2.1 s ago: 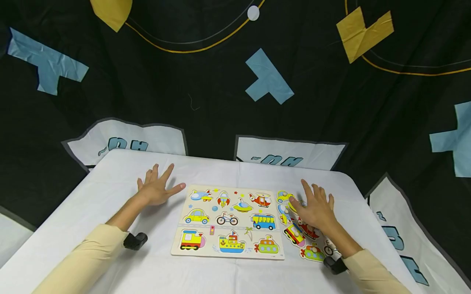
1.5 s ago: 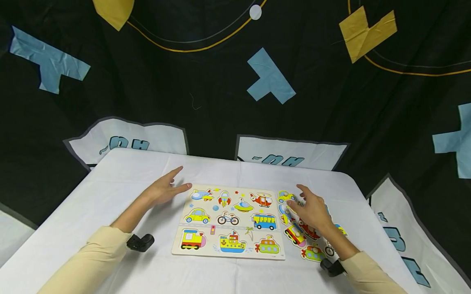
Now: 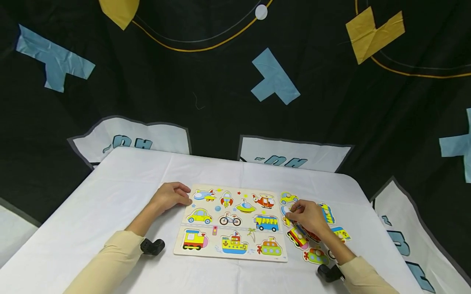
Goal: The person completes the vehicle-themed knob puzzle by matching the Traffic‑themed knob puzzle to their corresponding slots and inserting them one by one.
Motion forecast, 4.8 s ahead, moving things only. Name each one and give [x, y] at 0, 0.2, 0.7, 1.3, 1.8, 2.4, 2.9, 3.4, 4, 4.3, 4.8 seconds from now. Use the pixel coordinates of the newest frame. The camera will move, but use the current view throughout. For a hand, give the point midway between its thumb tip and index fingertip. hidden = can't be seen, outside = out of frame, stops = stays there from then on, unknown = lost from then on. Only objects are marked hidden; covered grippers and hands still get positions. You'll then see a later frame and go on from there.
blue and white airplane puzzle piece: [287, 216] [286, 215] [286, 215] [286, 214] [286, 211] [271, 204] [257, 199] [239, 193] [219, 193] [211, 194] [204, 195]
right hand: [283, 212] [283, 212] [282, 213] [282, 211] [282, 207] [267, 201] [251, 193] [233, 188] [213, 187] [207, 188] [199, 190]

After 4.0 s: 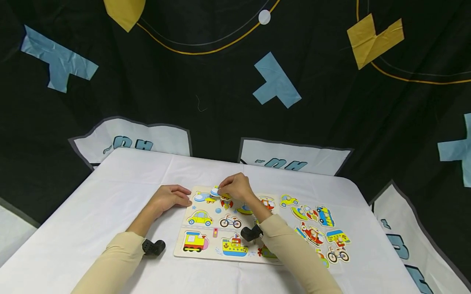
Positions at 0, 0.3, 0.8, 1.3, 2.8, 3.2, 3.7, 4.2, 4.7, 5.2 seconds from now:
blue and white airplane puzzle piece: [219, 194] [212, 196] [204, 197] stops
right hand: [214, 189] [207, 190] [199, 192] [197, 193] [222, 188] [243, 184] [265, 181] [284, 183] [300, 193] [306, 203]

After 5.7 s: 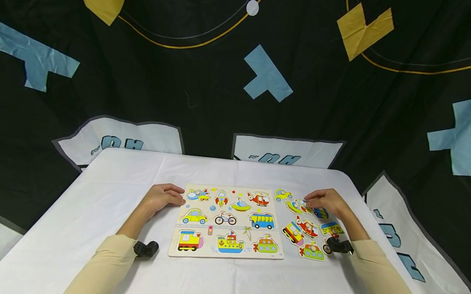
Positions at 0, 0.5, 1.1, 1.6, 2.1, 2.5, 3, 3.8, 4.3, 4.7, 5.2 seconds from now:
red-finned rocket puzzle piece: [305, 206] [305, 206] [305, 206] [305, 206] [295, 202] [282, 199] [266, 199] [244, 199] [231, 198] [225, 199] [220, 200]
right hand: [298, 200] [297, 204] [297, 205] [298, 203] [288, 197] [276, 195] [261, 196] [238, 195] [225, 194] [220, 195] [215, 196]

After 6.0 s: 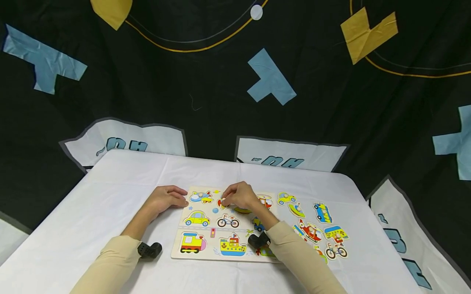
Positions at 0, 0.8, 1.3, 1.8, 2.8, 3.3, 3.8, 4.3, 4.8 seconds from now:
right hand: [217, 200] [225, 195] [246, 191] [268, 193] [290, 206] [291, 208] [291, 208] [291, 208] [283, 204]

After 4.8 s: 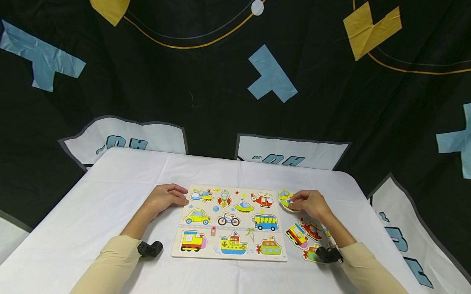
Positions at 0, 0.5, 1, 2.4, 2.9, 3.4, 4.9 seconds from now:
yellow flying saucer puzzle piece: [289, 204] [276, 203] [262, 205] [243, 206] stops
right hand: [284, 202] [271, 202] [259, 202] [239, 205] [238, 205] [238, 206] [270, 194]

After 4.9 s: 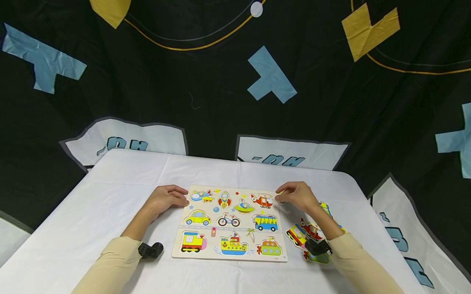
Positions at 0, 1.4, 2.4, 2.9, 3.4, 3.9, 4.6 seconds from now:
red helicopter puzzle piece: [311, 229] [311, 229] [310, 230] [310, 229] [309, 225] [306, 218] [292, 208]
right hand: [270, 194] [300, 221] [302, 226] [302, 226] [303, 223] [298, 215] [286, 205]

